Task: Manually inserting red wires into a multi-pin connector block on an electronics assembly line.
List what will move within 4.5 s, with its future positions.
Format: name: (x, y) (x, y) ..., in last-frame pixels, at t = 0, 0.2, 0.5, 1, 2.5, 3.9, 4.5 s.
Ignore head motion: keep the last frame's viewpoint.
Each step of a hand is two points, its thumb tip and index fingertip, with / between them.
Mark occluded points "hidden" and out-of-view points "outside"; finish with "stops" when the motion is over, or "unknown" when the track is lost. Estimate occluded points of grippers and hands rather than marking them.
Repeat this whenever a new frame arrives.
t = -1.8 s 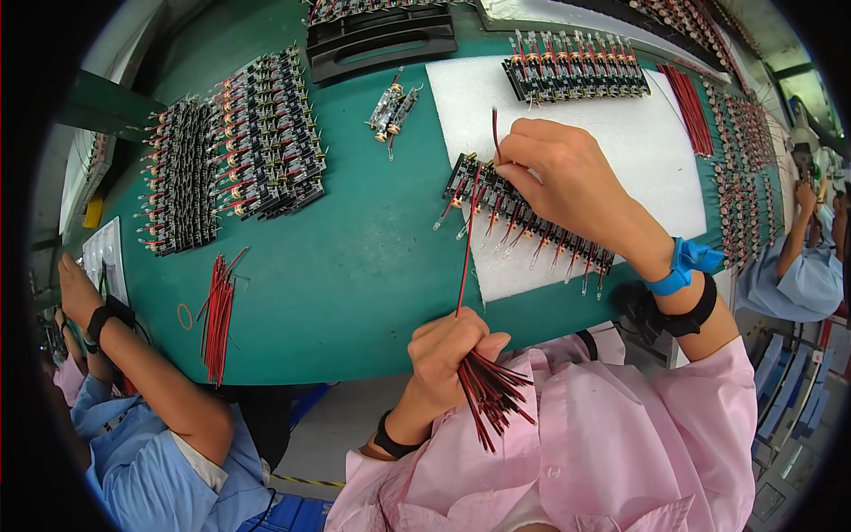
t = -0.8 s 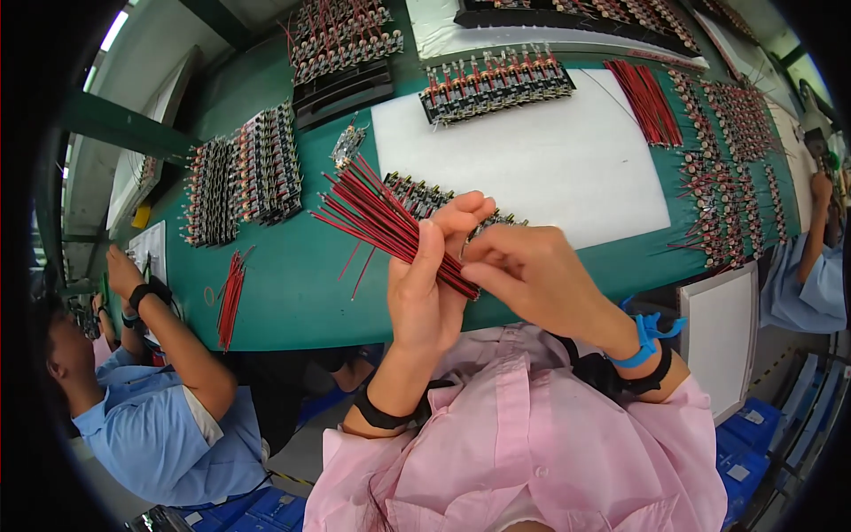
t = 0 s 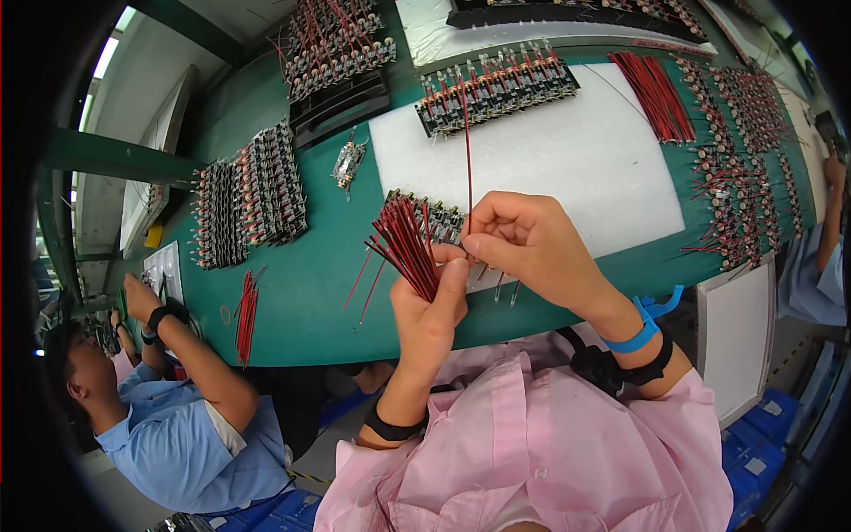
bundle of red wires: (412, 253) (406, 260) (402, 267) (384, 350) hidden (402, 256) (408, 253)
single red wire: (468, 157) (468, 168) (461, 178) (460, 123) (431, 129) (397, 265) (397, 265)
single red wire: hidden hidden hidden hidden hidden (418, 220) (498, 163)
left hand: (455, 257)/(460, 261) (455, 266)/(456, 271) (451, 274)/(452, 281) (427, 309)/(426, 321) unknown
right hand: (470, 243)/(475, 246) (469, 260)/(478, 261) (468, 269)/(477, 268) (460, 209)/(470, 208) (448, 195)/(457, 190) (489, 269)/(495, 268) (473, 244)/(480, 247)

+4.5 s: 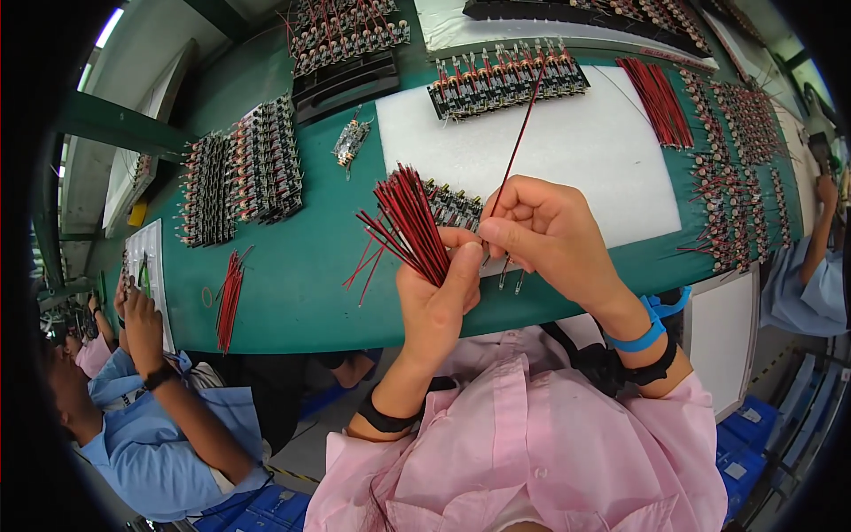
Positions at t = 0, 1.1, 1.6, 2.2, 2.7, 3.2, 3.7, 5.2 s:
bundle of red wires: (415, 233) (454, 338) (458, 343) (459, 348) (459, 352) (459, 355) hidden (464, 354)
single red wire: (516, 146) (468, 114) (465, 113) (460, 125) (443, 135) (435, 144) (427, 155) (406, 157)
left hand: (470, 244)/(476, 245) (474, 319)/(471, 310) stops
right hand: (485, 226)/(492, 229) (465, 182)/(473, 181) stops

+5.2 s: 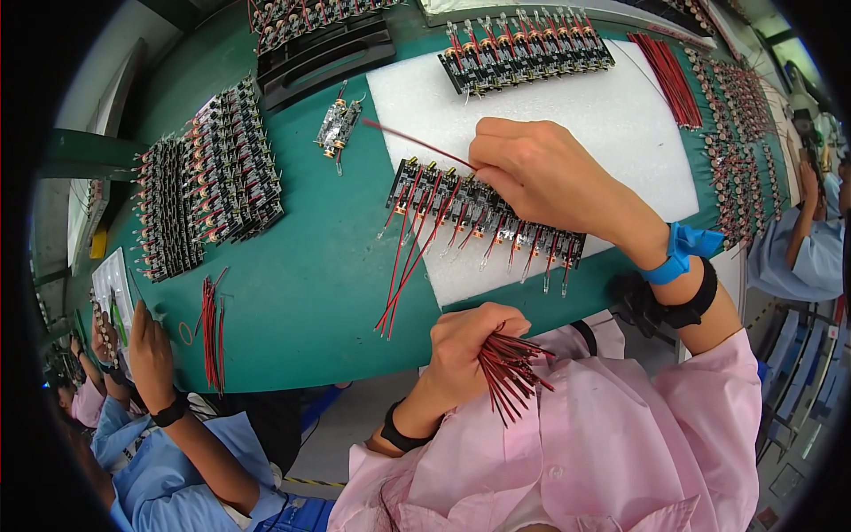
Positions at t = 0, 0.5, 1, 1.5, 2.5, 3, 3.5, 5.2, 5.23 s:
bundle of red wires: (505, 367) (513, 364) (530, 365) (538, 363) (447, 254) (467, 241) (525, 301) (493, 287) (495, 284)
single red wire: (419, 142) (437, 120) (463, 96) (460, 126) (440, 207) (428, 258) stops
single red wire: hidden hidden hidden hidden hidden (473, 171) (564, 163) (548, 171) (548, 171)
left hand: (520, 333)/(516, 318) (527, 332)/(518, 320) (536, 339)/(527, 319) (537, 338)/(529, 319) (490, 240)/(534, 234) (504, 223)/(545, 201) (497, 320)/(508, 287) (487, 273)/(484, 272) (488, 272)/(484, 271)
right hand: (487, 172)/(490, 165) (493, 176)/(499, 171) (494, 172)/(501, 166) (498, 176)/(502, 170) (577, 247)/(572, 228) (566, 244)/(572, 240) (605, 231)/(604, 228) (586, 236)/(588, 240) (585, 236)/(586, 239)

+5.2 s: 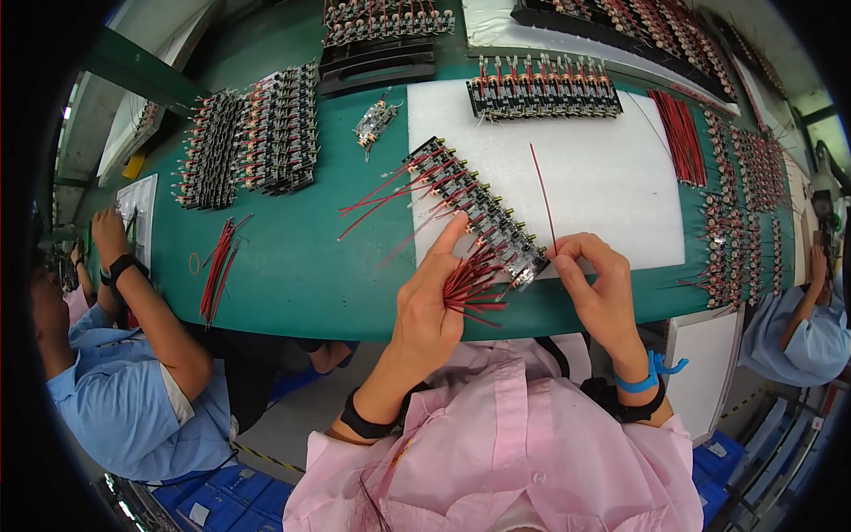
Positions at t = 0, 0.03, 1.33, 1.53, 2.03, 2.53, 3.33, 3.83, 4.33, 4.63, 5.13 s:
bundle of red wires: (472, 283) (474, 281) (475, 251) (480, 257) (463, 260) (467, 306) (482, 359) (487, 373) (494, 381) stops
single red wire: (544, 197) (544, 197) (572, 197) (565, 197) (537, 185) (546, 194) (533, 120) (531, 126) (540, 127) stops
left hand: (469, 267)/(468, 271) (469, 267)/(469, 270) (504, 278)/(505, 279) (495, 276)/(494, 280) (480, 273)/(480, 275) (482, 289)/(479, 292) (501, 330)/(484, 325) (506, 334)/(481, 331) (509, 339)/(482, 335) (509, 342)/(473, 338) (511, 343)/(471, 337)
right hand: (566, 260)/(568, 265) (566, 260)/(567, 264) (527, 262)/(528, 262) (515, 274)/(513, 272) (501, 275)/(500, 267) (498, 290)/(507, 283) (506, 187)/(515, 190) (509, 191)/(517, 194) (512, 192)/(525, 198) stops

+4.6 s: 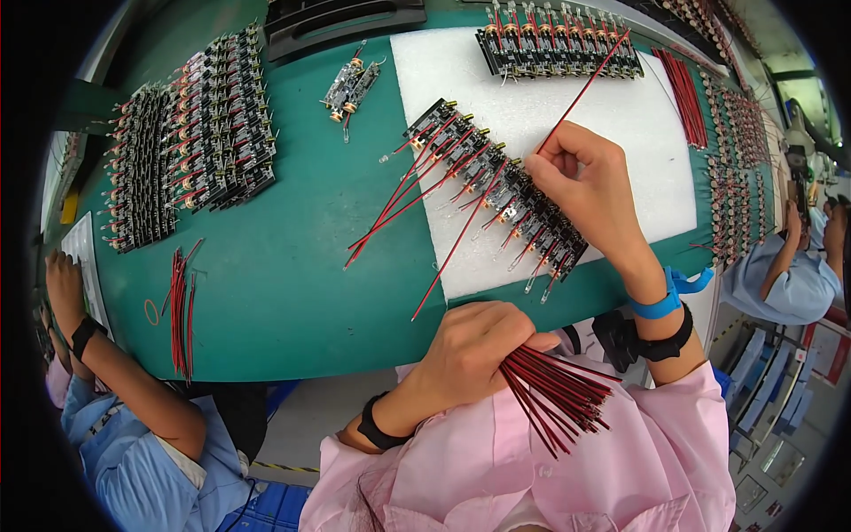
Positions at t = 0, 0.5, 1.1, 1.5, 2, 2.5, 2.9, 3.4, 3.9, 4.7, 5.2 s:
bundle of red wires: (548, 388) (549, 389) (546, 389) (528, 424) (495, 254) (457, 238) (507, 237) (499, 248) (480, 343) (529, 364) (532, 366)
single red wire: (582, 90) (585, 92) (562, 94) (459, 246) (466, 248) (474, 250) (482, 252) stops
single red wire: hidden hidden hidden hidden hidden (615, 163) (658, 184) (609, 156) (645, 143) (607, 117) (607, 117)
left hand: (553, 341)/(513, 344) (556, 342)/(512, 344) (552, 342)/(512, 343) (567, 360)/(531, 359) (528, 237)/(574, 225) (534, 249)/(555, 235) (560, 269)/(558, 264) (541, 279)/(536, 276) (526, 308)/(508, 310) (544, 321)/(497, 336) unknown
right hand: (534, 162)/(547, 169) (538, 164)/(550, 165) (533, 169)/(538, 163) (539, 181)/(528, 172) (586, 282)/(590, 269) (601, 262)/(597, 265) (583, 265)/(577, 259) (569, 270)/(570, 270) (564, 214)/(565, 213) (545, 182)/(548, 183) (547, 182)/(553, 182)

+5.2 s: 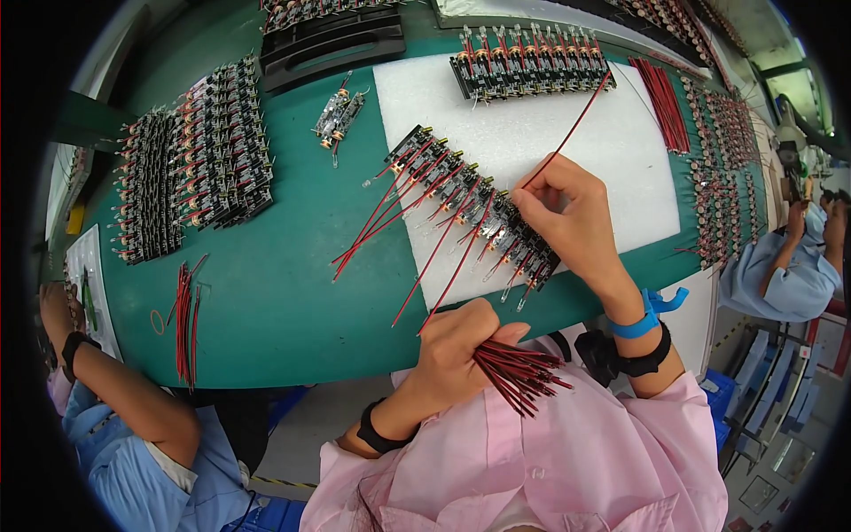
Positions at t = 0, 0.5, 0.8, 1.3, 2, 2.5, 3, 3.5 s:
bundle of red wires: (512, 371) (514, 372) (515, 372) (505, 329) (482, 250) (525, 251) (522, 262) (467, 342)
single red wire: (572, 130) (568, 131) (556, 135) hidden hidden (435, 258) stops
single red wire: hidden hidden hidden hidden (479, 211) (588, 152) (564, 159) (608, 147)
right hand: (522, 197)/(529, 196) (524, 199)/(532, 198) (521, 199)/(527, 197) (526, 212)/(523, 207) (554, 270)/(556, 267) (584, 251)/(581, 253) (553, 275)/(553, 272) (552, 235)/(553, 235)

